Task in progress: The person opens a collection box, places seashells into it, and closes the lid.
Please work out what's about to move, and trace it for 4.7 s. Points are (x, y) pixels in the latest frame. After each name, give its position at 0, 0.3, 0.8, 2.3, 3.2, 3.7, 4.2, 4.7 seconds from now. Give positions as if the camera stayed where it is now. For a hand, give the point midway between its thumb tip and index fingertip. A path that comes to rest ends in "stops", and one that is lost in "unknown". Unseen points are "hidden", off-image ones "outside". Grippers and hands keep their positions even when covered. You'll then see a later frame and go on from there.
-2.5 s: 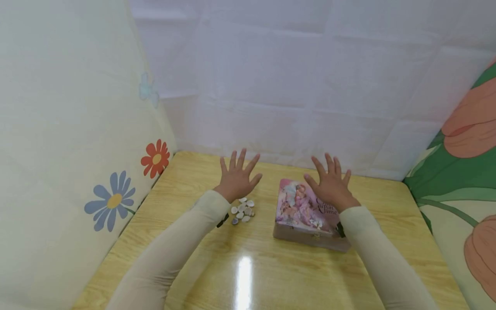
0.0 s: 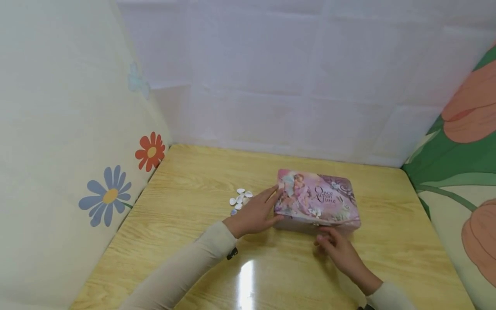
pink tin box with hinged lid: (317, 200) (317, 199) (317, 200) (316, 197) (314, 194) (316, 191) (316, 188) (316, 186)
left hand: (266, 202) (265, 203) (265, 203) (269, 183) (271, 166) (272, 159) (272, 153) (273, 143)
right hand: (300, 231) (301, 230) (300, 231) (308, 206) (311, 185) (311, 176) (310, 167) (310, 160)

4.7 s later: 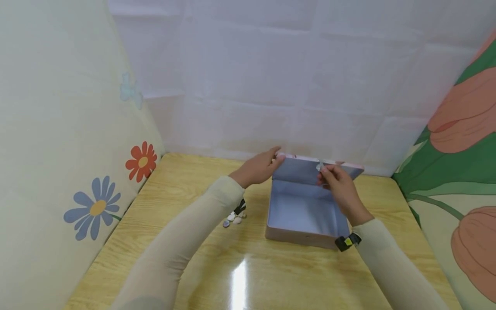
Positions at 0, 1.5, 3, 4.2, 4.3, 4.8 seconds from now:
left hand: (267, 151) (265, 159) (258, 166) (261, 161) (260, 162) (260, 166)
right hand: (303, 169) (338, 173) (336, 170) (327, 165) (326, 166) (323, 169)

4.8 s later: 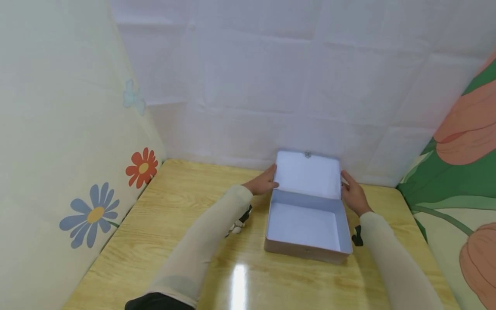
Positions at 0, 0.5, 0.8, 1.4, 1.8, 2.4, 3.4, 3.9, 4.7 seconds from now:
round white seashell: hidden hidden hidden hidden hidden (226, 219) (226, 219) (226, 219) (244, 199)
left hand: (261, 173) (260, 176) (260, 177) (256, 173) (231, 194) (202, 214) (212, 217) (211, 219) (230, 200)
right hand: (325, 178) (323, 181) (323, 183) (328, 181) (329, 210) (325, 229) stops

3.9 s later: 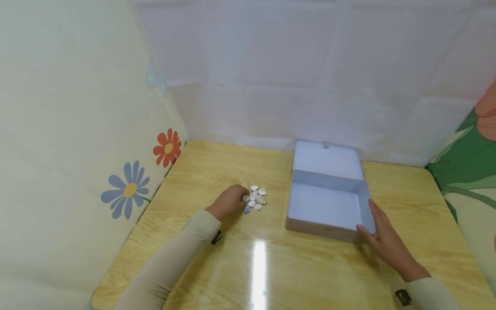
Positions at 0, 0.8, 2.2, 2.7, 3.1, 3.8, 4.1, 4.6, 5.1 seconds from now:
round white seashell: (246, 198) (263, 179) hidden hidden (305, 207) stops
left hand: (232, 198) (249, 180) (295, 201) (295, 202) (282, 186) (243, 183) (240, 185) (241, 188) (238, 191)

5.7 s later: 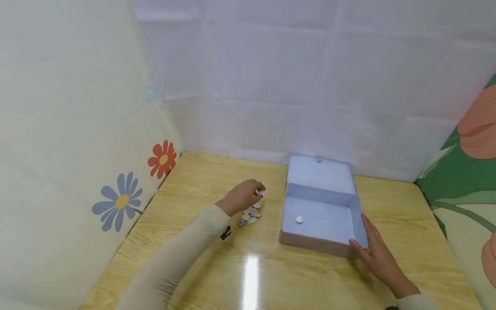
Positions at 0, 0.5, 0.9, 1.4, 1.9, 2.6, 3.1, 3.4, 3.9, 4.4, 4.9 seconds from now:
small white seashell: (261, 192) (279, 196) (287, 199) (292, 204) (292, 221) stops
left hand: (248, 194) (265, 196) (273, 200) (277, 205) (277, 206) (253, 196) (242, 202) (243, 205) (244, 209) (242, 212) (247, 206)

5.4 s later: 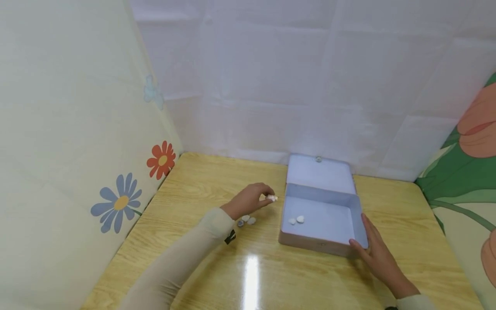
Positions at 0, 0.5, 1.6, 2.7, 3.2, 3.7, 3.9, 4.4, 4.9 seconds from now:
beige spiral seashell: (272, 198) (288, 199) (302, 210) (301, 226) stops
left hand: (258, 198) (273, 199) (285, 209) (268, 193) (245, 196) (244, 203) (244, 204) stops

